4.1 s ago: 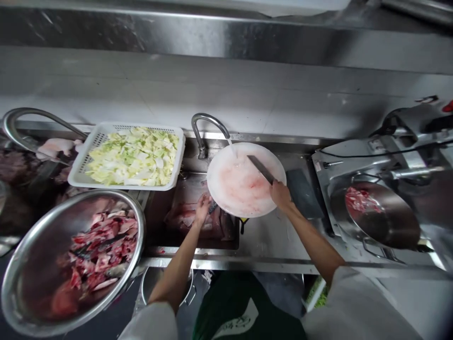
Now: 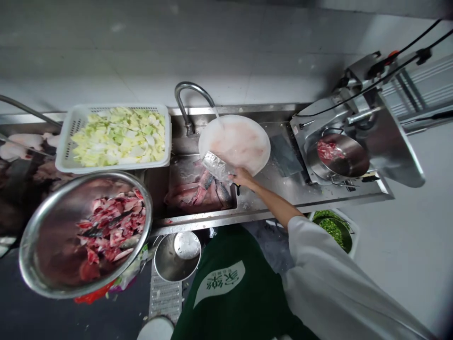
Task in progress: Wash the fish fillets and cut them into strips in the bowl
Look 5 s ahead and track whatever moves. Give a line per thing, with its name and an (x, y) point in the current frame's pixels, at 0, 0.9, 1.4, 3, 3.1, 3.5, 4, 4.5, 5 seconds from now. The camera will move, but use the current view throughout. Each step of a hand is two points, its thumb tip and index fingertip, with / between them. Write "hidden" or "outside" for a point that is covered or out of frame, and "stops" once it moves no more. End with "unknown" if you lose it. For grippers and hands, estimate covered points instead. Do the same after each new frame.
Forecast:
round white cutting board: (234, 146) (234, 146) (234, 146) (234, 146) (234, 146) (234, 146) (234, 146) (238, 148) (245, 152)
steel cleaver: (219, 168) (237, 132) (215, 145) (251, 124) (251, 124) (251, 124) (249, 134) (259, 133) (261, 141)
right hand: (233, 174)/(237, 172) (243, 149)/(249, 153) (221, 160)/(226, 162) unknown

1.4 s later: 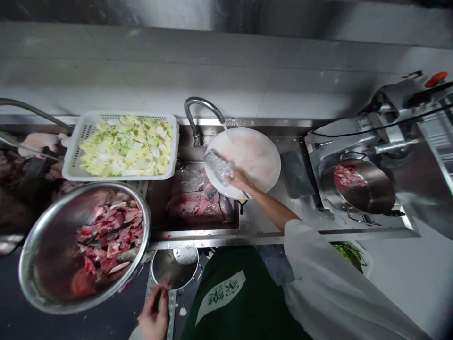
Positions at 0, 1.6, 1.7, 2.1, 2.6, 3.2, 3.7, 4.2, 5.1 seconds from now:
round white cutting board: (243, 162) (243, 162) (243, 162) (243, 162) (243, 162) (245, 165) (252, 170) (259, 174) (259, 174)
steel cleaver: (220, 167) (261, 147) (261, 147) (261, 147) (258, 154) (268, 154) (271, 163) (244, 161) (234, 167)
left hand: (173, 283)/(174, 277) (211, 135)/(210, 136) (205, 141)/(202, 143) unknown

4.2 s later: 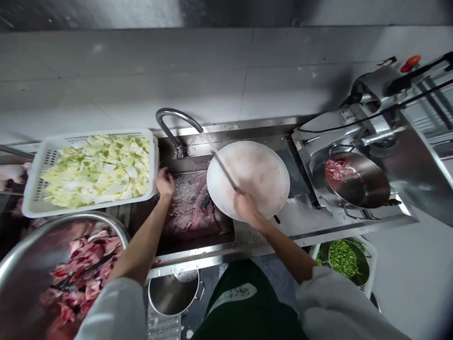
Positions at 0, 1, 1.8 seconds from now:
steel cleaver: (226, 172) (218, 179) (260, 176)
left hand: (171, 173)/(169, 168) (174, 185)/(178, 185) (201, 193)/(200, 188)
right hand: (240, 198)/(236, 193) (236, 200)/(236, 193) (266, 201)/(268, 188)

